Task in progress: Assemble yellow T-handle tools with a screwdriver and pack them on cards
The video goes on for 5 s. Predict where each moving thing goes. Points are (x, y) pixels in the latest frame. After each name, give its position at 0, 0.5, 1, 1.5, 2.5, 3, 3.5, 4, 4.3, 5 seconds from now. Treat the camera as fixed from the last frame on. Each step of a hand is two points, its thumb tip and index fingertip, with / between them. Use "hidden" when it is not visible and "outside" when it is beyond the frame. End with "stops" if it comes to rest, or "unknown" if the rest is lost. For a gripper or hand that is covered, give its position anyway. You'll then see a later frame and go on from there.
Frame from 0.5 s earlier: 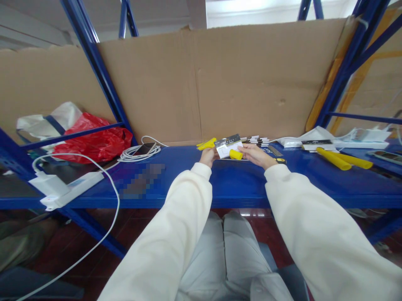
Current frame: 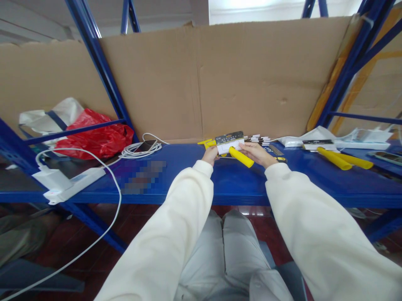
yellow T-handle tool: (237, 156) (241, 160) (244, 159) (248, 158) (248, 163) (243, 161) (240, 160) (244, 162) (247, 162) (249, 163)
black and white packaging card: (230, 142) (231, 142) (233, 139) (238, 139) (237, 146) (234, 145) (231, 143) (232, 145) stops
left hand: (224, 145)/(222, 143) (228, 146)/(226, 143) (223, 138)/(224, 142) (227, 145)/(222, 137) (233, 152)/(234, 146) (231, 149)/(229, 141) (229, 148)/(226, 137) (231, 149)/(228, 139) stops
right hand: (233, 145)/(236, 145) (234, 143)/(237, 144) (236, 140)/(240, 141) (242, 139)/(245, 139) (241, 145)/(244, 142) (238, 147)/(242, 143) (235, 148)/(240, 146) (232, 153)/(238, 148) (234, 154)/(234, 149) (235, 156)/(234, 151)

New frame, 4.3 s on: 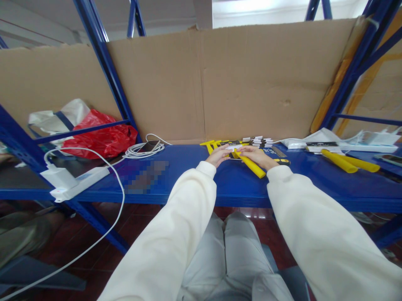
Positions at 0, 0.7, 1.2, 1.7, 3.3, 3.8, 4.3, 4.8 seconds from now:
yellow T-handle tool: (249, 163) (252, 165) (252, 165) (252, 164) (329, 154) (330, 156) (334, 158) (338, 161)
black and white packaging card: (234, 146) (235, 148) (236, 147) (241, 141) (318, 148) (317, 150) (315, 148) (319, 148)
left hand: (234, 151)/(232, 141) (236, 151)/(233, 142) (234, 150)/(231, 140) (223, 148)/(221, 141) (224, 151)/(223, 145) (225, 151)/(224, 146) (220, 153)/(222, 149) (219, 159)/(216, 151)
right hand: (237, 155)/(237, 151) (237, 157)/(237, 152) (239, 155)/(236, 153) (240, 152)/(236, 149) (327, 153)/(322, 153) (323, 155)/(319, 153) (318, 146)/(316, 143) (271, 135)/(269, 133)

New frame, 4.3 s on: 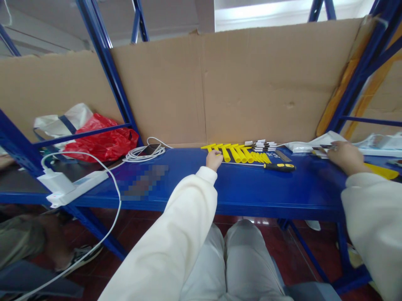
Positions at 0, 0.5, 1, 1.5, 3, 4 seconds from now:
yellow T-handle tool: (210, 149) (210, 149) (209, 152) hidden (232, 158) (228, 159)
left hand: (221, 157)/(223, 153) (220, 163)/(217, 155) (211, 162)/(211, 157) unknown
right hand: (325, 150)/(323, 146) (274, 138)/(272, 136) (271, 147)/(269, 147) (269, 148)/(267, 148) (248, 152)/(248, 151) (241, 159)/(231, 155)

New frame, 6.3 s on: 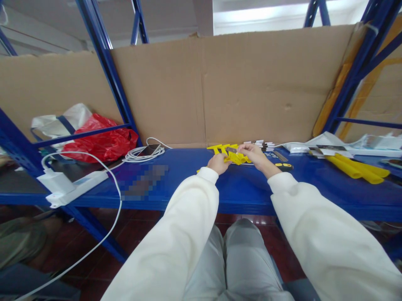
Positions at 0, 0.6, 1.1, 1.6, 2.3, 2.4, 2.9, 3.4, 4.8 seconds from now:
gray metal blade: (233, 151) (232, 156) (235, 156) (235, 155) (236, 157) (236, 157) (237, 157) (238, 157) (240, 160)
left hand: (230, 161)/(228, 158) (229, 161)/(228, 155) (227, 161)/(230, 153) (228, 160)/(232, 154) (230, 163)/(235, 155) (230, 163)/(235, 155) (231, 163)/(235, 155) (231, 163)/(236, 156) (232, 163)/(238, 159)
right hand: (234, 149)/(239, 151) (237, 162)/(243, 161) stops

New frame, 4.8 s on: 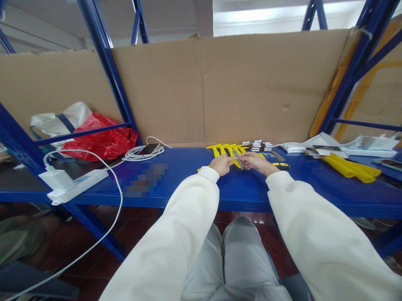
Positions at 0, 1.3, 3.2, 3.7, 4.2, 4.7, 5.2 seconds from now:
small yellow clamp strip: hidden (254, 156) (263, 152) (258, 152) (245, 156) (240, 161) (239, 162)
right hand: (235, 159)/(240, 159) (259, 153)/(256, 154) (269, 149)/(268, 149) (260, 147)/(259, 146) (240, 152)/(246, 152) (235, 157)/(242, 158) (233, 158)/(243, 160)

